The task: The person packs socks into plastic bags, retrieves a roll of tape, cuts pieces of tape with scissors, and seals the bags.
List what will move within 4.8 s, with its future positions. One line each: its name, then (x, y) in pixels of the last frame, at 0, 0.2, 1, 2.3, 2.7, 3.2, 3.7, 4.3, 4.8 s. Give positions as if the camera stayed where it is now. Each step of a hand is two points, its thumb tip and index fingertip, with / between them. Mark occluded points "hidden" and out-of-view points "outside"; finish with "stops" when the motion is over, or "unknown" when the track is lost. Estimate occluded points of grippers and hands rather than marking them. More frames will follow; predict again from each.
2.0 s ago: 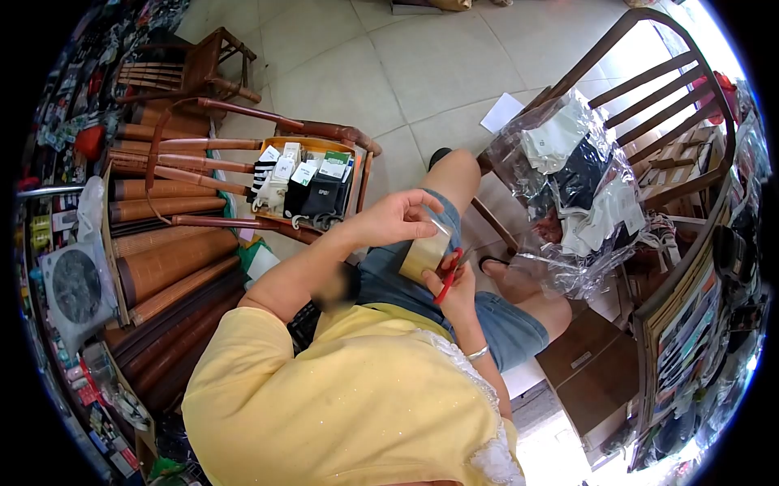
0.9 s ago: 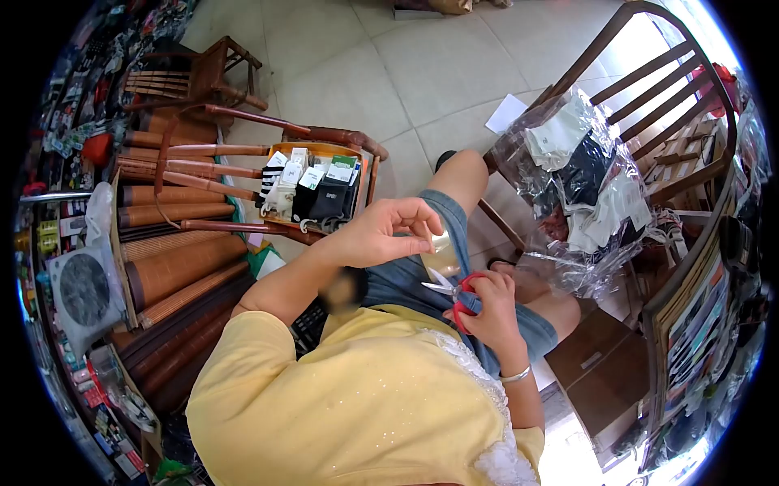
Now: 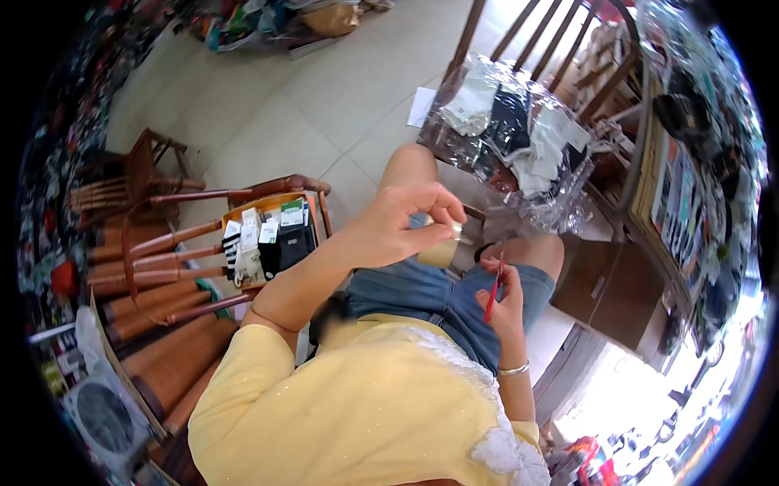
roll of clear packing tape: (438, 249) (455, 258) (478, 254) (495, 219) (497, 216) (494, 217) (494, 203) stops
red-handled scissors: (495, 289) (514, 305) (545, 266) (547, 244) (536, 220) (532, 221) (635, 235) (662, 211) (666, 211)
left hand: (446, 233)/(454, 218) (481, 243)/(492, 229) (515, 236)/(521, 220) (518, 196)/(523, 182) (520, 189)/(526, 176) (521, 184)/(525, 174) (487, 134)/(488, 121) (463, 124)/(464, 116) (452, 122)/(456, 114)
right hand: (474, 294)/(491, 270) (487, 307)/(509, 284) (530, 283)/(559, 262) (544, 257)/(565, 236) (541, 235)/(555, 209) (541, 230)/(551, 214) (624, 234)/(642, 228) (663, 203)/(675, 214) (663, 199)/(673, 201)

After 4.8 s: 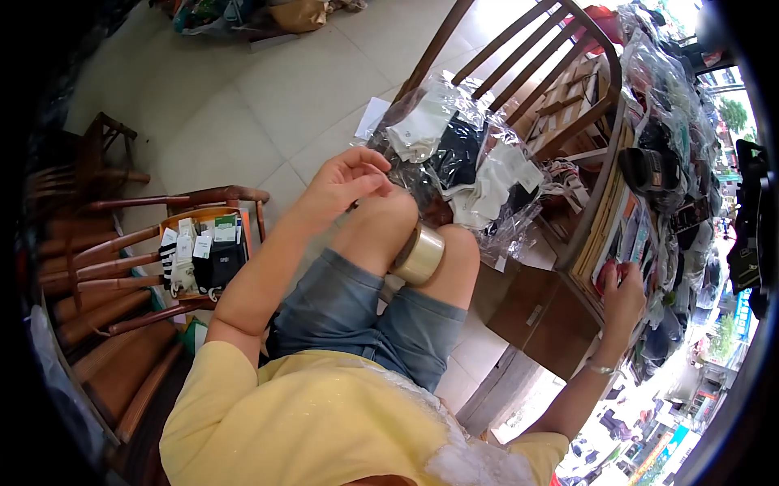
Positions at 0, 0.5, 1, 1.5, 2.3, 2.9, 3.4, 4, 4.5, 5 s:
plastic bag of white and black socks: (463, 164) (463, 164) (463, 164) (463, 164) (467, 172) (476, 167) (447, 197) (436, 205) (436, 200) (433, 195)
strip of clear tape: hidden (444, 193) (462, 207) hidden hidden hidden hidden hidden hidden (533, 269)
left hand: (381, 180)/(388, 168) (440, 197)/(444, 182) (443, 225)/(455, 211) (362, 161)/(375, 155) (372, 150)/(379, 146) (408, 112)/(406, 108) (348, 194)/(348, 191) (324, 225)/(324, 224) (336, 197)/(336, 194) (337, 183)/(338, 183)
right hand: (609, 268)/(620, 268) (502, 191)/(476, 224) (465, 218)/(458, 221) (482, 263)/(516, 246) (519, 272)/(542, 265) (516, 268)/(546, 254) (508, 303)/(532, 291) (488, 301)/(510, 286) (505, 278)/(518, 254) (493, 293)/(531, 266)

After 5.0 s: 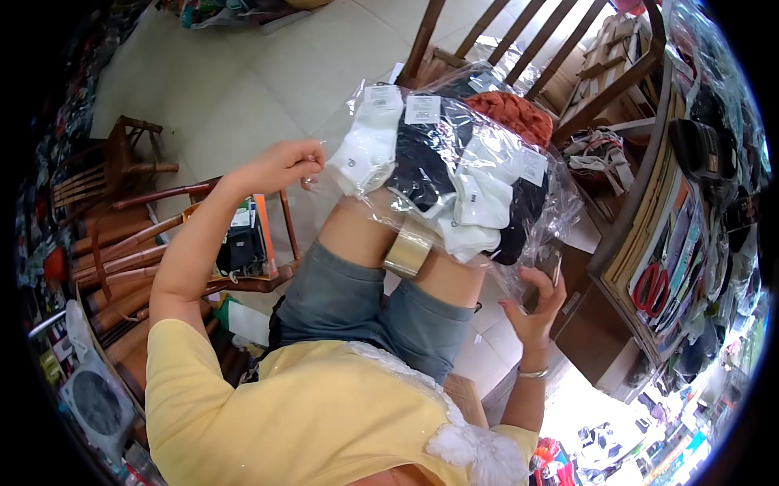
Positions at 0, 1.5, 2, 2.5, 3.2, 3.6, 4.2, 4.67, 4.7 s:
strip of clear tape: (556, 270) (576, 279) (439, 210) (434, 201) (433, 208) hidden hidden hidden hidden
left hand: (316, 169)/(317, 168) (430, 206)/(423, 197) (427, 204)/(419, 195) (419, 193)/(419, 182) (417, 215)/(425, 179) (414, 215)/(426, 179) (418, 210)/(423, 176) (409, 217)/(419, 192) (403, 213)/(412, 188)
right hand: (507, 293)/(554, 266) (548, 294)/(577, 289) (442, 229)/(445, 217) (437, 221)/(443, 211) (432, 220)/(447, 209) (443, 219)/(494, 185) (446, 186)/(487, 161) (452, 194)/(480, 171) (460, 196)/(487, 173)

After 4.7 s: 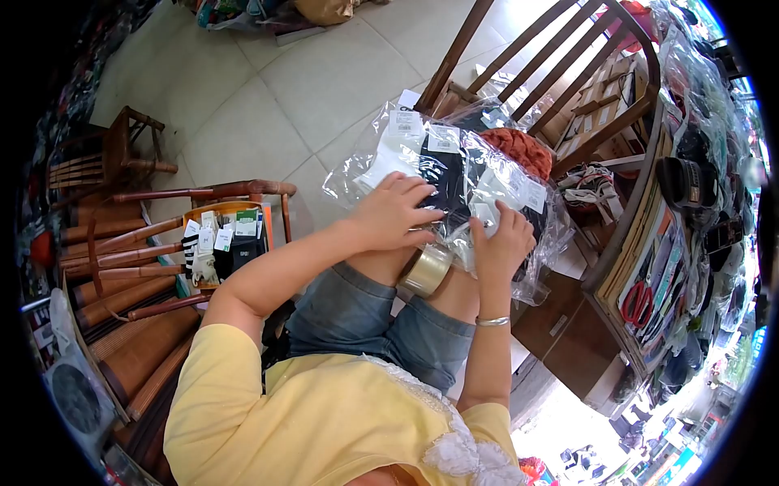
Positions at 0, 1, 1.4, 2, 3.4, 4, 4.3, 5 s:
plastic bag of white and black socks: (455, 192) (502, 237) (475, 236) (470, 334) (613, 398) (620, 409) stops
rust-orange cloth: (519, 149) (519, 149) (519, 149) (519, 149) (519, 149) (519, 149) (509, 182) (682, 359)
left hand: (429, 234)/(439, 212) (330, 186)/(330, 194) (331, 187)/(326, 191) (310, 254)/(327, 221) (394, 342)/(405, 317) (442, 258)/(451, 232) (440, 299)/(456, 266) unknown
right hand: (477, 222)/(502, 203) (546, 294)/(536, 296) (532, 288)/(525, 293) (536, 343)/(529, 336) (593, 401)/(593, 395) (526, 278)/(534, 266) (489, 213)/(524, 200) (674, 379)/(689, 373)

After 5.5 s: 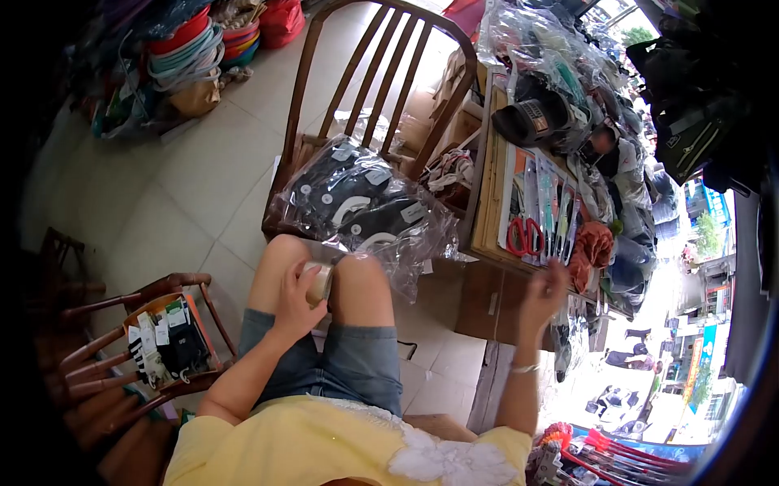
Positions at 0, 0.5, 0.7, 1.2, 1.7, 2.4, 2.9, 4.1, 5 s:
roll of clear packing tape: (316, 283) (307, 303) (327, 318) (531, 246) (543, 218) stops
plastic bag of dark socks: (363, 209) (363, 209) (363, 209) (363, 209) (354, 205) (344, 202) (317, 251) (326, 252) (325, 244)
left hand: (323, 303)/(319, 269) (305, 322)/(296, 277) (313, 330)/(305, 275) (284, 227)/(266, 209) (286, 203)/(286, 205) (254, 173)/(260, 174) (195, 230)/(205, 234) (238, 271)/(240, 281) (232, 260)/(237, 270)
right hand: (536, 275)/(552, 260) (329, 326)/(348, 280) (348, 325)/(351, 294) (553, 249)/(557, 231) (552, 230)/(568, 220) (431, 245)/(427, 243) (446, 269)/(441, 261) (343, 275)/(339, 247) (326, 269)/(327, 250)

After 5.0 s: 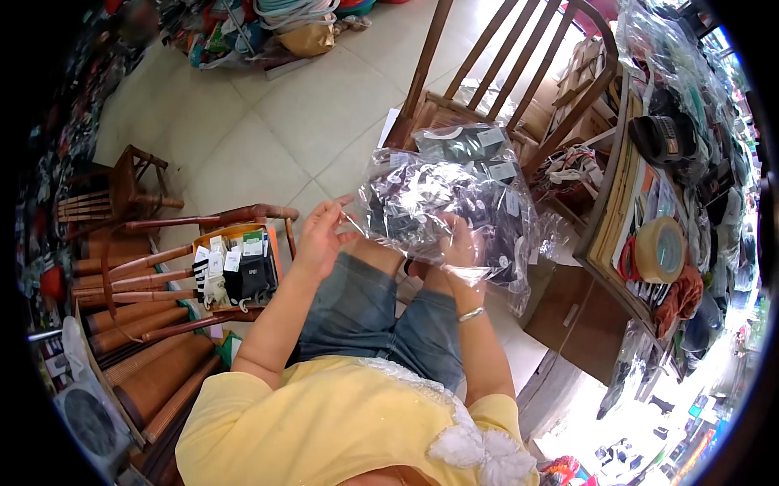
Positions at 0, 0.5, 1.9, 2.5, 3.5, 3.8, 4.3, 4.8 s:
rust-orange cloth: (680, 299) (680, 299) (680, 299) (680, 299) (680, 299) (680, 299) (681, 296) (582, 329)
plastic bag of dark socks: (444, 213) (450, 217) (440, 201) (450, 203) (444, 211) (462, 210) (462, 210) (447, 212)
left hand: (335, 206)/(338, 217) (332, 207)/(336, 215) (339, 219)/(346, 215) (355, 243)/(357, 233) (385, 232)/(391, 209) (373, 277)/(388, 261) (345, 223)/(352, 224) (350, 240)/(347, 240)
right hand: (435, 238)/(441, 218) (402, 245)/(420, 223) (417, 225)/(414, 213) (450, 246)/(458, 215) (415, 238)/(424, 210) (461, 298)/(465, 275) (679, 311)/(685, 315) (600, 343)/(614, 315)

